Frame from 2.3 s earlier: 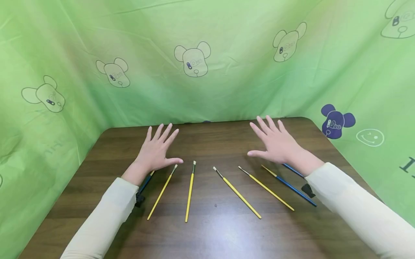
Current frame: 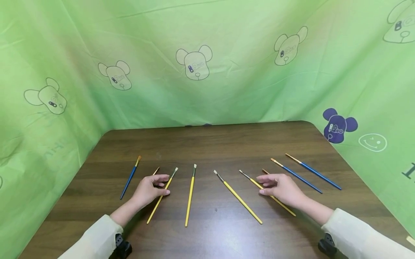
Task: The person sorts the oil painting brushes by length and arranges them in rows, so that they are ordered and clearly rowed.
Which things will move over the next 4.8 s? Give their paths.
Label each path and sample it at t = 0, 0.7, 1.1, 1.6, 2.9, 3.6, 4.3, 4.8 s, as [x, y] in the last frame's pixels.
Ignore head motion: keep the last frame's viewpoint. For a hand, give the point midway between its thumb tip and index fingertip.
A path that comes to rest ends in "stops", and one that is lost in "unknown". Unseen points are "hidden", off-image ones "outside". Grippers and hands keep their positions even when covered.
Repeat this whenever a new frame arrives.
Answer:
thin yellow paintbrush: [162, 196] [162, 196] [162, 194] [162, 194] [166, 187] [178, 174] [189, 160] [196, 153]
thin yellow paintbrush: [267, 193] [267, 193] [267, 193] [267, 193] [263, 179] [253, 168] [241, 159] [235, 151]
left hand: [181, 184] [181, 185] [181, 185] [180, 185] [182, 177] [192, 164] [203, 151] [208, 146]
right hand: [268, 185] [268, 187] [268, 187] [269, 187] [267, 172] [259, 161] [248, 152] [243, 144]

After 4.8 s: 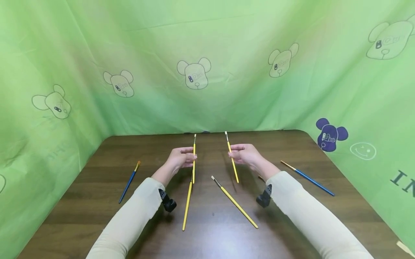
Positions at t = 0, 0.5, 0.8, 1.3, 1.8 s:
thin yellow paintbrush: [195, 158] [202, 152] [204, 149] [208, 149] [209, 148]
thin yellow paintbrush: [231, 157] [227, 153] [226, 151] stops
left hand: [206, 152] [214, 146] [217, 144] [220, 144] [221, 144]

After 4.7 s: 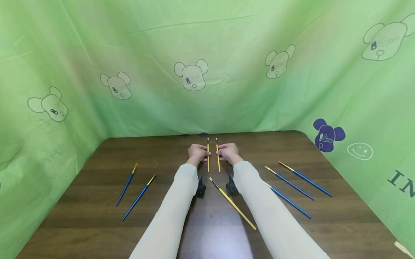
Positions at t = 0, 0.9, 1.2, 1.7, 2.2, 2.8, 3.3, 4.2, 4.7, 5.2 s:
left hand: [221, 151] [221, 152] [221, 151] [221, 149] [220, 148] [213, 156] [203, 171] [197, 189] [200, 190] [201, 192]
right hand: [228, 150] [228, 150] [228, 150] [228, 148] [229, 145] [230, 151] [233, 163] [238, 181] [236, 187] [235, 193]

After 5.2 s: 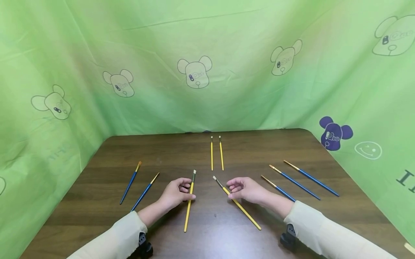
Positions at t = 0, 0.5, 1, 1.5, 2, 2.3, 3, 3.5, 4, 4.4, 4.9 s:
thick yellow paintbrush: [190, 201] [190, 201] [190, 200] [189, 198] [190, 198] [189, 198] [188, 198] [190, 193] [192, 185] [195, 176] [196, 161]
thick yellow paintbrush: [237, 203] [237, 203] [236, 203] [237, 200] [238, 200] [238, 200] [238, 199] [238, 191] [239, 179] [239, 169] [237, 161]
left hand: [205, 190] [205, 191] [205, 191] [206, 191] [205, 191] [205, 191] [204, 190] [205, 187] [207, 179] [208, 169] [208, 157]
right hand: [239, 192] [237, 195] [238, 196] [239, 195] [240, 195] [240, 194] [242, 192] [243, 184] [246, 171] [246, 161] [246, 153]

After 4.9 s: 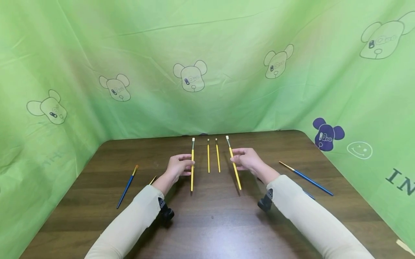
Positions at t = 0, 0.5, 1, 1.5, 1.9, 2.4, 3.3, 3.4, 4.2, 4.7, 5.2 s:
thick yellow paintbrush: [193, 164] [195, 157] stops
thick yellow paintbrush: [233, 163] [233, 157] [232, 154] [229, 154] stops

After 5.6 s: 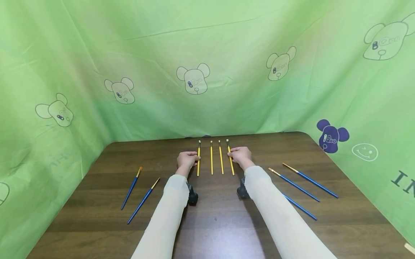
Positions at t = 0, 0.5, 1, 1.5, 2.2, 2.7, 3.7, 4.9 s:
left hand: [210, 156] [210, 155] [209, 154] [208, 152] [202, 155] [186, 165] [161, 184] [160, 190]
right hand: [240, 152] [240, 152] [241, 151] [243, 149] [246, 151] [256, 157] [285, 175] [292, 190]

